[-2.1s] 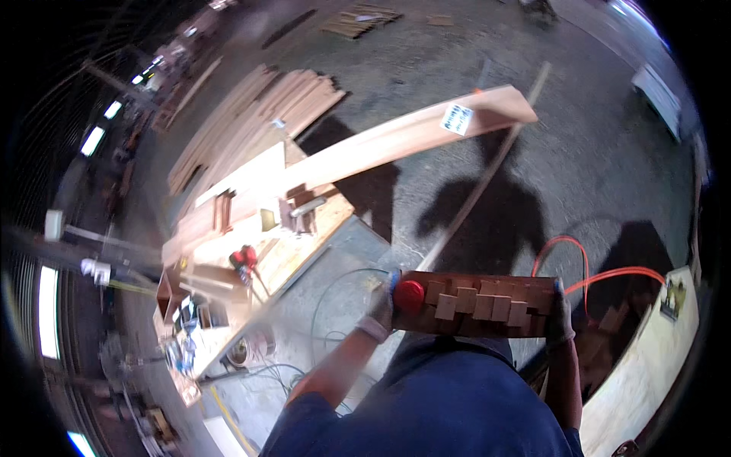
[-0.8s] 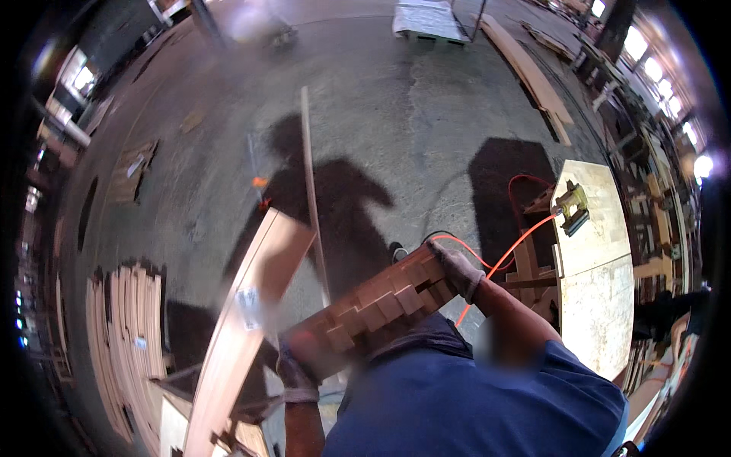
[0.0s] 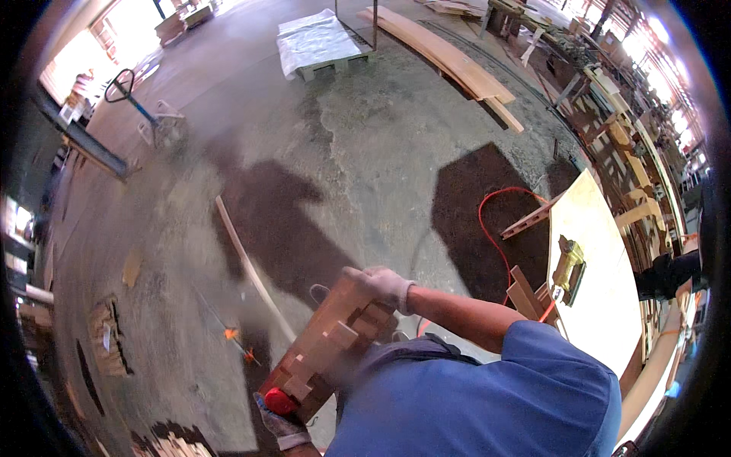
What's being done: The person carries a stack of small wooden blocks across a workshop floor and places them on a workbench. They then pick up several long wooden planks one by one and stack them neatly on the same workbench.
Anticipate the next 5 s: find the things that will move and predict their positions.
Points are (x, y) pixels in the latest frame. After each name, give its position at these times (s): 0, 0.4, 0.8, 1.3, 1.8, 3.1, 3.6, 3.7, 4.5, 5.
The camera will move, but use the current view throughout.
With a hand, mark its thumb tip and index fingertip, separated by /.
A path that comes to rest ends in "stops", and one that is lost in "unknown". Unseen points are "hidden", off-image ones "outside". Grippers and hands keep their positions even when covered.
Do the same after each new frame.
stack of small wooden blocks on a board: (331, 346) (278, 231) (259, 152) (234, 107) (226, 64) (220, 33) (220, 24) (220, 23) (227, 11) (231, 8)
red tape measure: (278, 401) (216, 264) (207, 172) (198, 129) (202, 81) (207, 45) (211, 34) (210, 33) (215, 18) (217, 12)
left hand: (255, 398)/(271, 385) (204, 259)/(223, 257) (198, 172)/(212, 174) (203, 134)/(204, 144) (194, 78)/(200, 82) (198, 44)/(201, 48) (204, 36)/(204, 39) (204, 33)/(205, 37) (211, 19)/(214, 20) (213, 15)/(217, 15)
right hand: (350, 271)/(352, 283) (320, 183)/(324, 189) (301, 109)/(303, 123) (258, 69)/(259, 81) (256, 40)/(255, 50) (236, 17)/(236, 24) (226, 11)/(227, 17) (228, 11)/(228, 17) (240, 1)/(239, 6) outside/(243, 4)

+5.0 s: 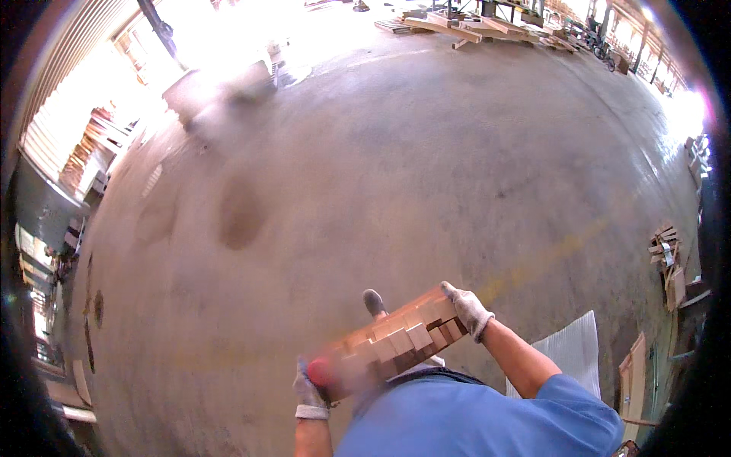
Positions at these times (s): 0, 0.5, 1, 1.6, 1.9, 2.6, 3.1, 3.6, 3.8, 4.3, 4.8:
stack of small wooden blocks on a board: (391, 345) (376, 222) (360, 137) (359, 86) (358, 69) (353, 41) (354, 26) (347, 20) (347, 19) (343, 13) (335, 9)
red tape measure: (320, 371) (311, 225) (305, 146) (314, 90) (321, 70) (327, 44) (332, 27) (327, 21) (327, 21) (326, 13) (321, 10)
left hand: (297, 357)/(318, 355) (295, 214)/(311, 224) (289, 148)/(307, 152) (305, 89)/(314, 94) (314, 69)/(321, 73) (319, 46)/(324, 50) (325, 26)/(331, 29) (320, 24)/(326, 25) (322, 20)/(328, 23) (322, 14)/(326, 15) (315, 12)/(320, 13)
right hand: (443, 285)/(440, 300) (445, 189)/(437, 208) (398, 102)/(400, 124) (395, 69)/(394, 82) (392, 55)/(391, 66) (377, 30)/(376, 38) (376, 20)/(376, 26) (361, 14)/(363, 19) (364, 14)/(364, 19) (359, 8)/(359, 12) (347, 5)/(347, 8)

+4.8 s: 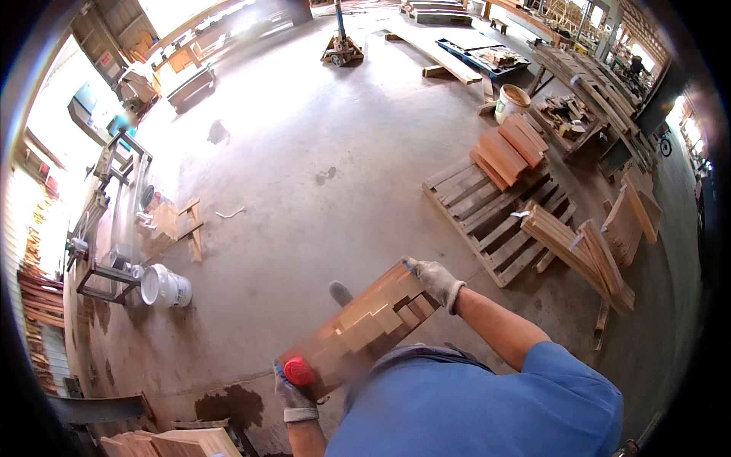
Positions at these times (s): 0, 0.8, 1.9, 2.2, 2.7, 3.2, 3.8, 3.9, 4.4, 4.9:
stack of small wooden blocks on a board: (361, 328) (287, 136) (266, 62) (265, 51) (267, 39) (279, 25) (289, 13) (291, 10) (305, 3) outside
red tape measure: (298, 370) (241, 151) (239, 69) (236, 57) (244, 42) (259, 26) (271, 13) (275, 10) (292, 3) outside
left hand: (271, 361)/(292, 357) (228, 145)/(244, 147) (233, 66)/(242, 69) (230, 58)/(239, 60) (239, 46)/(245, 50) (255, 28)/(261, 32) (268, 14)/(274, 16) (273, 11)/(277, 12) outside/(294, 1) outside
right hand: (406, 264)/(403, 273) (334, 100)/(335, 116) (298, 47)/(296, 55) (289, 40)/(289, 46) (286, 24)/(287, 31) (298, 16)/(298, 20) (304, 7)/(306, 9) (307, 3)/(309, 8) (324, 2)/(322, 6) outside

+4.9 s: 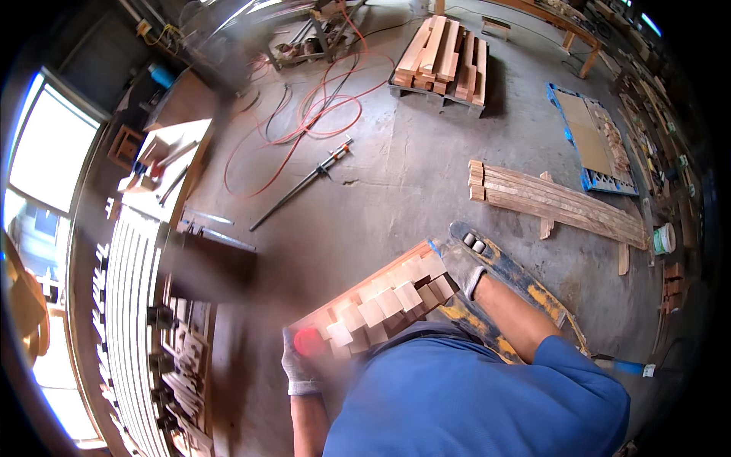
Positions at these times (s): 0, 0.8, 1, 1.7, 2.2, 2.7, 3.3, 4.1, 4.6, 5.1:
stack of small wooden blocks on a board: (377, 303) (330, 121) (336, 91) (348, 35) (359, 14) outside outside outside outside outside
red tape measure: (308, 340) (281, 134) (289, 104) (310, 43) (329, 16) outside outside outside outside outside
left hand: (283, 328)/(304, 326) (269, 110)/(286, 117) (278, 83)/(295, 88) (301, 35)/(313, 40) (323, 10)/(330, 12) outside outside outside outside outside
right hand: (429, 240)/(430, 255) (402, 106)/(397, 124) (394, 82)/(395, 98) (391, 28)/(389, 39) (399, 12)/(403, 25) outside/(405, 8) outside outside outside outside

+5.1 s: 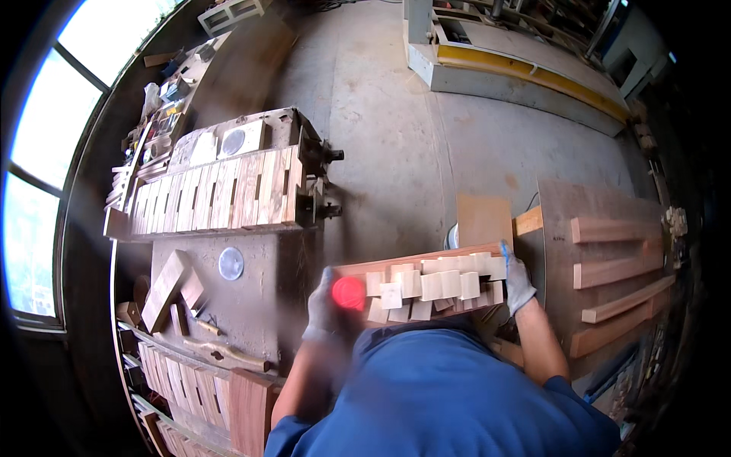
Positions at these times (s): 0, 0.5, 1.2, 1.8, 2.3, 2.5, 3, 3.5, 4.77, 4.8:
stack of small wooden blocks on a board: (420, 286) (348, 212) (263, 192) (261, 180) (261, 180) (261, 180) (261, 180) hidden hidden hidden
red tape measure: (349, 292) (291, 268) (246, 251) (244, 230) (225, 284) (224, 312) hidden hidden hidden hidden
left hand: (324, 265)/(347, 270) (263, 261)/(286, 252) (228, 259)/(244, 246) (254, 238)/(226, 228) (233, 275)/(218, 285) (231, 305)/(221, 313) (204, 183)/(185, 177) (417, 196)/(423, 182) (438, 263)/(448, 253) (438, 268)/(449, 259)
right hand: (502, 244)/(490, 253) (396, 129)/(391, 159) (256, 131)/(268, 128) (293, 105)/(306, 114) (430, 159)/(435, 171) (447, 220)/(460, 228) (428, 231)/(431, 236) (479, 281)/(473, 297) (412, 345)/(403, 342) (411, 348)/(401, 345)

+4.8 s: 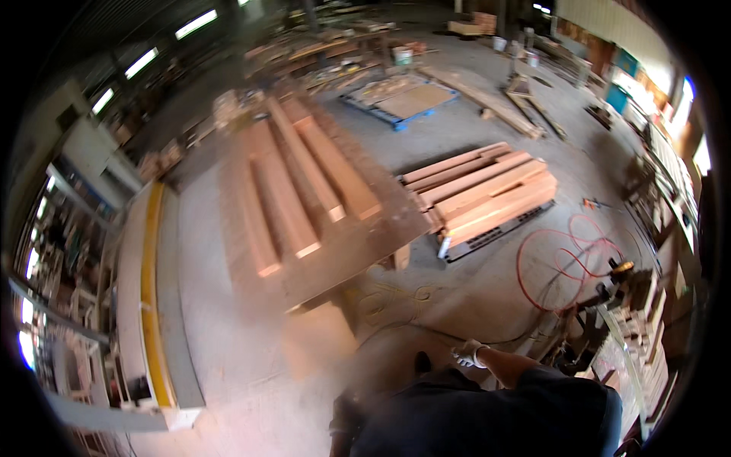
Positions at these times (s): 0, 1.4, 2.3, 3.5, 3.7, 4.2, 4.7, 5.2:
left hand: (371, 394)/(359, 386) (328, 430)/(332, 434) (326, 444)/(329, 446) (220, 408)/(221, 409) (204, 375)/(207, 377) (176, 318)/(179, 320) (170, 287)/(171, 289) (181, 267)/(184, 267)
right hand: (451, 352)/(454, 359) (437, 351)/(436, 355) (392, 349)/(396, 357) (212, 318)/(220, 323) (208, 290)/(211, 295) (211, 275)/(215, 283) (203, 248)/(207, 256) (209, 202)/(212, 208)

